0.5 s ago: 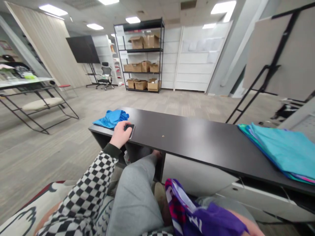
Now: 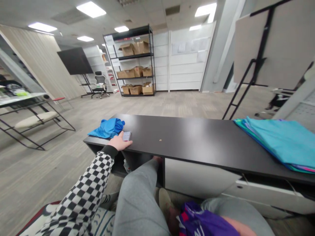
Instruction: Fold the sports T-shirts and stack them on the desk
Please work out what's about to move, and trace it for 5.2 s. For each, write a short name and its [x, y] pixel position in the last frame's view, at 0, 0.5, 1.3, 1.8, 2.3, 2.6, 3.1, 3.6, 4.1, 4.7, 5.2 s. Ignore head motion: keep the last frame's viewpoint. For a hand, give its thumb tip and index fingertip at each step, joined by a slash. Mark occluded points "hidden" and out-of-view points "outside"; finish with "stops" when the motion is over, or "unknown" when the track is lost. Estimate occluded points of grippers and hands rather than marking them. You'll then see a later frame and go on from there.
purple sports T-shirt with pink striped sleeve: hidden [198, 223] [215, 197] [208, 182] [199, 182] [197, 179] [200, 171] [185, 152] [185, 150] stops
left hand: [130, 139]/[122, 131] [173, 199]/[177, 170] [170, 179]/[168, 180] [156, 157]/[160, 162] [157, 165]/[158, 175] [157, 166]/[157, 175] [154, 145]/[155, 146] [175, 129]/[173, 125] [180, 134]/[176, 126] [182, 128]/[178, 121] [183, 126]/[179, 119]

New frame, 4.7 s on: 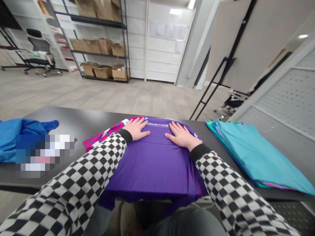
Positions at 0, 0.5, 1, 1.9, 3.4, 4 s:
right hand: [165, 134]/[169, 124] [166, 132]/[169, 122] [162, 132]/[166, 121] [170, 129]/[172, 121] [208, 122]/[208, 124] [209, 124]/[207, 129]

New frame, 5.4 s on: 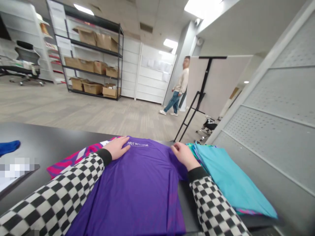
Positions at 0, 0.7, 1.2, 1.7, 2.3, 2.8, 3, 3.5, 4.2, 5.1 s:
purple sports T-shirt with pink striped sleeve: [133, 184] [126, 183] [132, 182] [131, 185] [133, 186] [131, 186] [132, 186] [134, 186] [132, 188] [136, 187]
left hand: [130, 146]/[129, 138] [95, 157]/[93, 148] [90, 158]/[84, 145] [90, 159]/[89, 147] [87, 151]/[79, 148] [105, 154]/[103, 143] [102, 153]/[97, 143] [102, 152]/[98, 143] [100, 150]/[95, 140] [136, 148]/[134, 140]
right hand: [172, 147]/[172, 149] [154, 158]/[156, 147] [152, 158]/[154, 147] unknown

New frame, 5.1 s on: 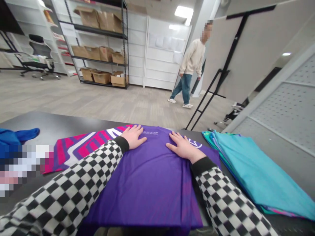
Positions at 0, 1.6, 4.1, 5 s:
purple sports T-shirt with pink striped sleeve: [148, 174] [148, 173] [150, 174] [136, 175]
left hand: [146, 135]/[143, 127] [148, 138]/[144, 127] [145, 141]/[143, 132] [118, 116]/[120, 122]
right hand: [165, 144]/[168, 134] [166, 145]/[169, 134] [201, 132]/[199, 136] [160, 134]/[160, 130]

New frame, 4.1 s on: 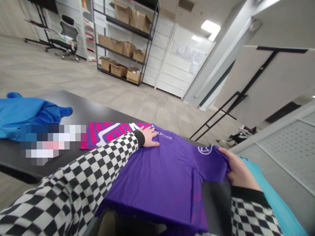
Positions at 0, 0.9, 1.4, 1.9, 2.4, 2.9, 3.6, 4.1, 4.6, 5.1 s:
purple sports T-shirt with pink striped sleeve: [160, 174] [149, 172] [149, 172] [147, 171] [143, 169] [141, 166] [145, 168] [145, 172] [145, 171] [143, 173]
left hand: [161, 142]/[159, 134] [142, 115]/[141, 120] [148, 154]/[139, 148] [136, 146]/[133, 146] [124, 141]/[125, 138] [155, 184]/[148, 195] [176, 235]/outside [176, 235]/[172, 227] outside outside
right hand: [216, 148]/[213, 151] [177, 140]/[175, 136] [170, 143]/[169, 135] [172, 139]/[171, 139] [174, 137]/[172, 137] [170, 141]/[167, 139] [167, 142]/[164, 139] stops

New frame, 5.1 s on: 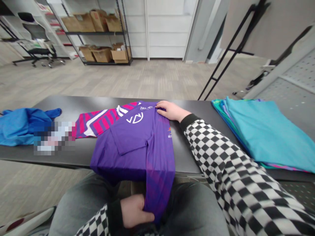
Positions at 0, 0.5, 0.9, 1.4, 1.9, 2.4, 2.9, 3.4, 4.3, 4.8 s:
purple sports T-shirt with pink striped sleeve: [135, 143] [137, 141] [139, 140] [139, 138] [140, 138] [138, 139] [141, 138] [140, 138] stops
left hand: [160, 221]/[162, 216] [140, 209]/[137, 207] [121, 138]/[121, 145] [113, 123]/[112, 126] [120, 122]/[118, 117] [131, 118]/[128, 108] [144, 108]/[142, 102] [132, 104]/[127, 95] [90, 118]/[85, 116] [101, 104]/[97, 99]
right hand: [157, 111]/[153, 108] [157, 110]/[153, 108] [157, 110]/[154, 108] [164, 104]/[161, 103] [159, 103]/[157, 98] [151, 121]/[151, 106] [157, 107]/[156, 106] [157, 108]/[156, 102] stops

